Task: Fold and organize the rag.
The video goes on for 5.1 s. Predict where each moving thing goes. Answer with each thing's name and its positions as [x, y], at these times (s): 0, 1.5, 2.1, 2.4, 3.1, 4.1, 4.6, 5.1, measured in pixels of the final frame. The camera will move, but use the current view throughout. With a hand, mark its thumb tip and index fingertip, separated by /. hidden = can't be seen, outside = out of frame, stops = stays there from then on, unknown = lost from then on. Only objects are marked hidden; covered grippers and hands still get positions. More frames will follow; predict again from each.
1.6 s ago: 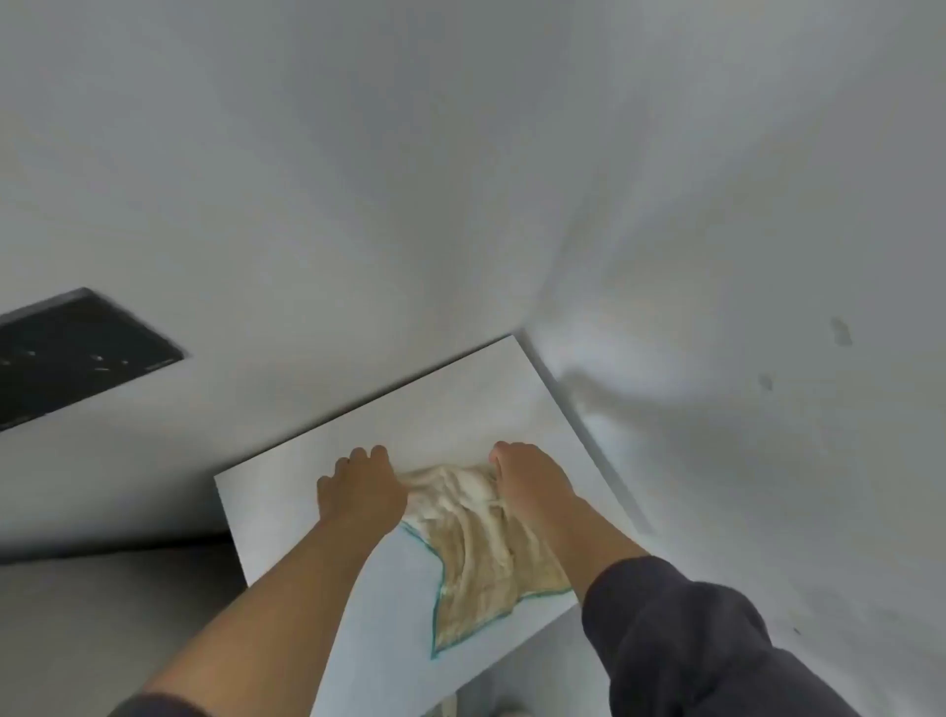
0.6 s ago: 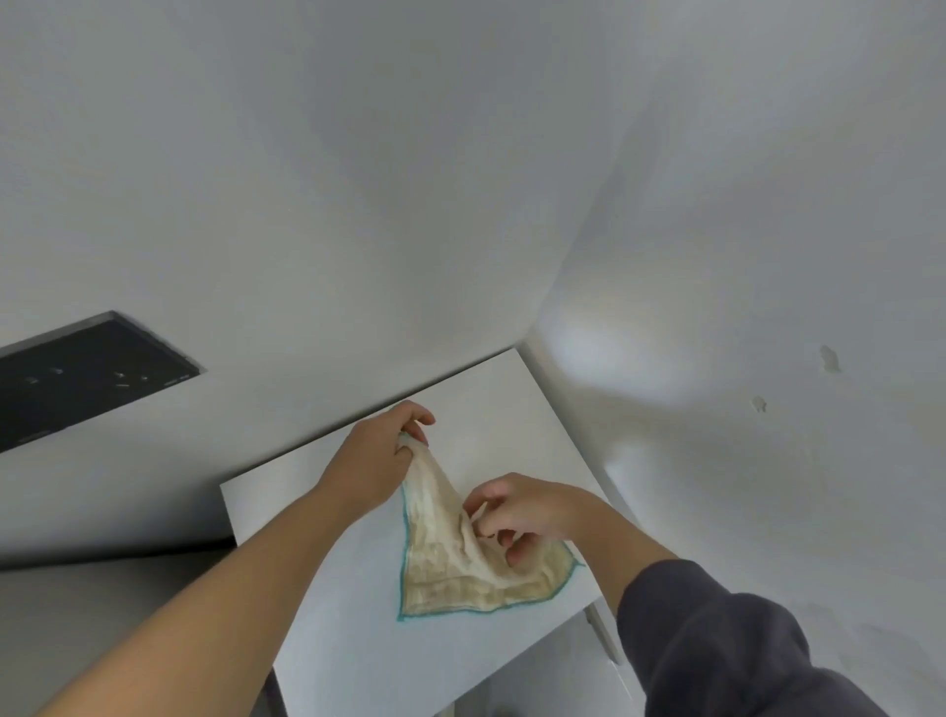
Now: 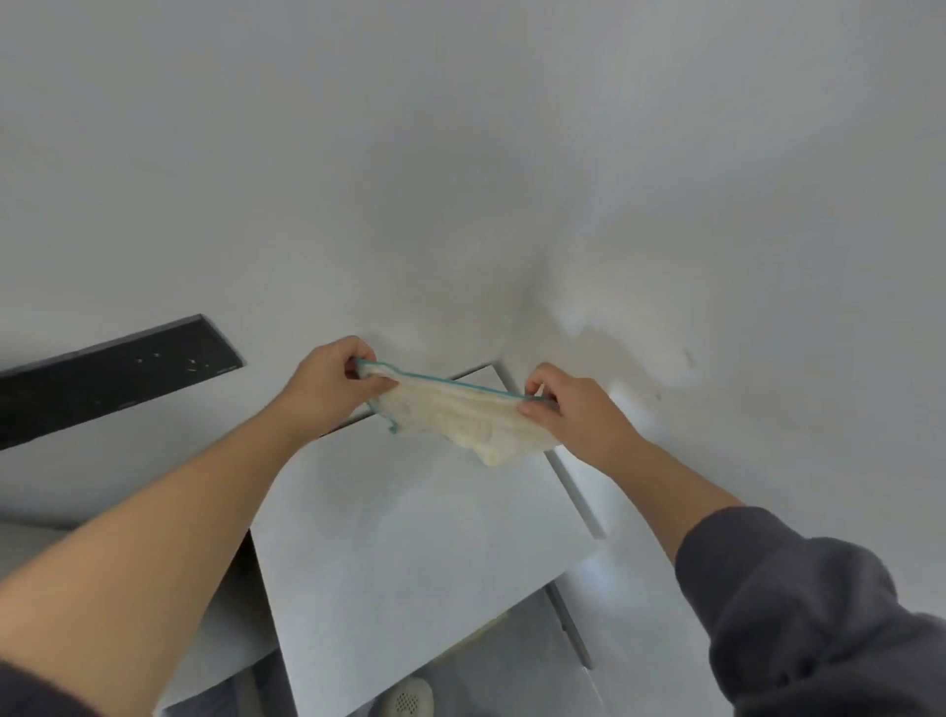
beige rag with teal trim: [464, 415] [441, 527] [432, 532] [430, 533] [463, 412] [447, 541] [451, 528] [627, 431]
left hand: [385, 387]/[370, 378] [364, 480]/[361, 482] [373, 574]/[366, 579] [360, 582]/[361, 575] [406, 398]/[406, 391] [412, 506]/[413, 511] [432, 503]/[419, 505] [563, 313]/[568, 320]
right hand: [526, 401]/[529, 400] [527, 482]/[524, 486] [395, 483]/[392, 463] [394, 495]/[394, 492] [481, 387]/[499, 378] [482, 503]/[482, 505] [481, 515]/[481, 511] [698, 406]/[671, 380]

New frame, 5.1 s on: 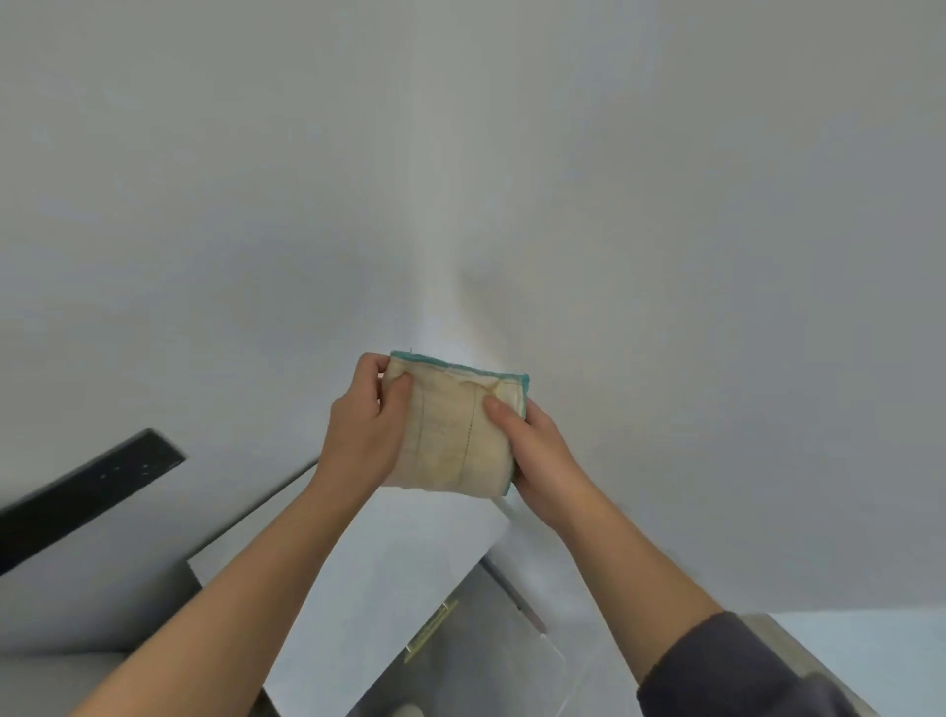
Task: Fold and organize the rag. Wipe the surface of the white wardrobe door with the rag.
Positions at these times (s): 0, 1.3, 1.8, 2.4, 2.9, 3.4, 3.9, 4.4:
beige rag with teal trim: [451, 426] outside outside hidden hidden hidden hidden hidden
left hand: [397, 371]/[403, 373] outside outside unknown

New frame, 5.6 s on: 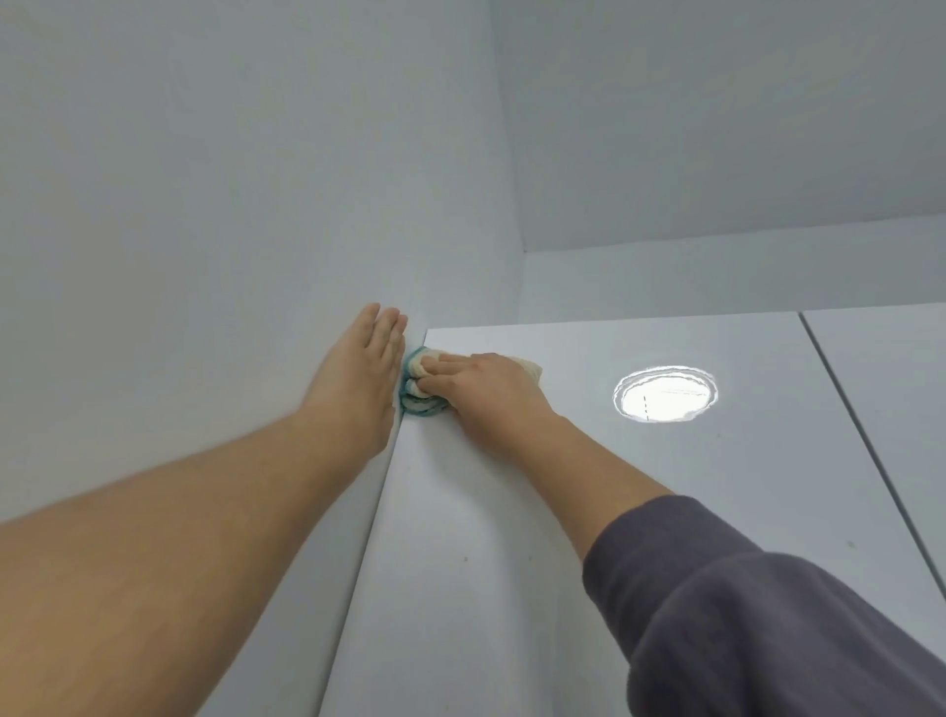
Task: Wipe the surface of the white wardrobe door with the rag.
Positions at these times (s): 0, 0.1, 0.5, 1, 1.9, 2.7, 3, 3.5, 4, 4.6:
beige rag with teal trim: [429, 380] [431, 365] [429, 350] [475, 343] [700, 342] [713, 376] [682, 357] [441, 432] [445, 441] [404, 450]
left hand: [396, 392]/[409, 323] [392, 393]/[408, 325] [394, 401]/[410, 332] [387, 422]/[407, 353] [389, 412]/[403, 345] [391, 425]/[406, 356] [389, 428]/[406, 359] [386, 413]/[393, 366] [415, 372]/[427, 385] [478, 332]/[446, 354]
right hand: [446, 390]/[415, 383] [447, 363]/[430, 352] [441, 354]/[429, 347] [504, 357]/[484, 341] [749, 374]/[733, 336] [747, 402]/[735, 377] [711, 379]/[705, 371] [467, 425]/[422, 412] [484, 440]/[450, 423] [442, 473]/[405, 442]

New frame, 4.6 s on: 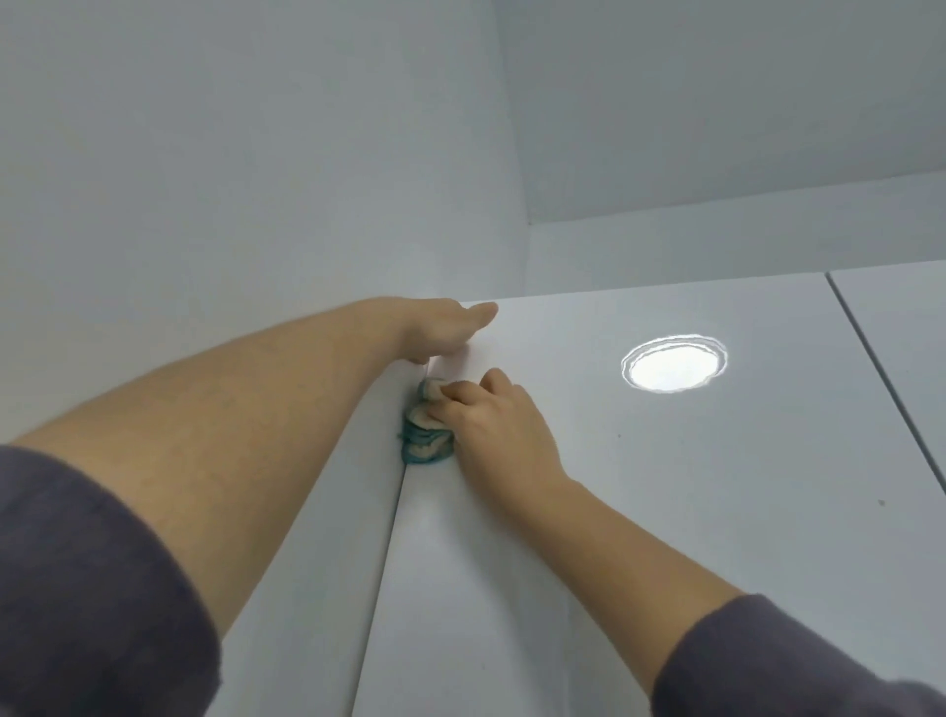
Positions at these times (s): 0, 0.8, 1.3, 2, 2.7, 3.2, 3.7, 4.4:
beige rag with teal trim: [427, 426] [632, 446] [755, 440] [805, 534] [707, 473] [604, 484] [439, 520] [423, 571]
left hand: [497, 305]/[463, 329] [514, 369]/[480, 377] [521, 390]/[485, 347] [531, 382]/[484, 351] [516, 387]/[487, 343] [468, 389]/[490, 331] [437, 410]/[491, 327] [433, 408]/[492, 329]
right hand: [466, 447]/[428, 417] [695, 458]/[633, 438] [810, 440]/[746, 421] [863, 534]/[793, 516] [740, 489]/[697, 459] [637, 482]/[591, 459] [480, 512]/[437, 499] [465, 555]/[429, 560]

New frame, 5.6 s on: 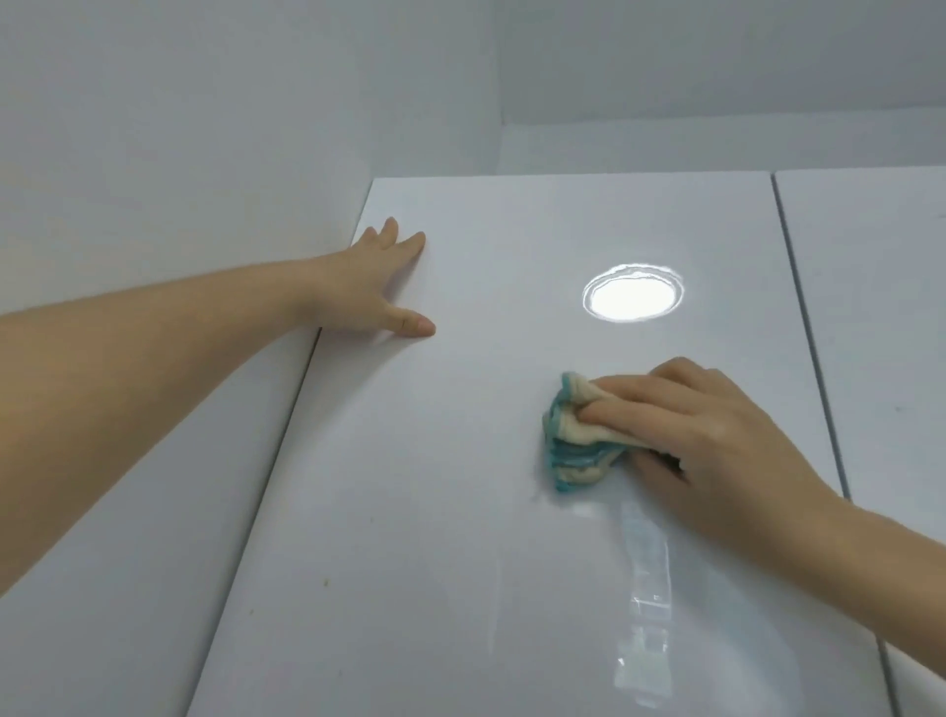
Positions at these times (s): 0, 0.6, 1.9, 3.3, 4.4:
beige rag with teal trim: [582, 435] [670, 497] [397, 545] [312, 534] [571, 487]
left hand: [429, 327]/[418, 227] [434, 328]/[418, 230] [433, 326]/[416, 228] [423, 324]/[412, 231] [440, 380]/[417, 276]
right hand: [630, 433]/[582, 421] [722, 491]/[669, 473] [450, 535]/[397, 523] [370, 531]/[321, 526] [623, 488]/[571, 466]

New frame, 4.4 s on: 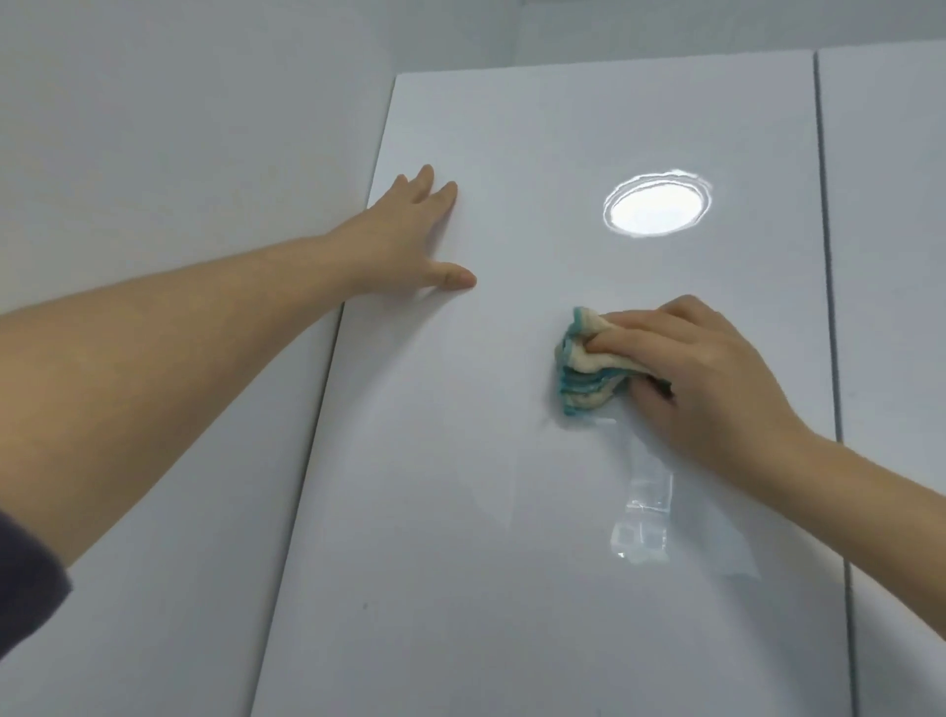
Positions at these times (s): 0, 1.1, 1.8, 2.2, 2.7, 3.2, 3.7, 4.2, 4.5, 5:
beige rag with teal trim: [591, 365] [706, 481] [610, 406] [489, 438] [374, 475] [339, 394] [415, 581] [559, 509] [611, 559] [703, 524]
left hand: [473, 276]/[447, 177] [478, 284]/[448, 177] [481, 285]/[448, 178] [479, 285]/[446, 176] [459, 287]/[445, 180] [455, 285]/[443, 181] [454, 285]/[441, 183] [463, 339]/[430, 240] [470, 388]/[440, 285] [472, 399]/[436, 294]
right hand: [638, 365]/[593, 346] [752, 454]/[702, 452] [658, 400]/[606, 389] [534, 425]/[490, 417] [422, 465]/[383, 459] [382, 391]/[359, 380] [468, 546]/[428, 556] [611, 502]/[561, 484] [669, 547]/[616, 537] [764, 514]/[708, 501]

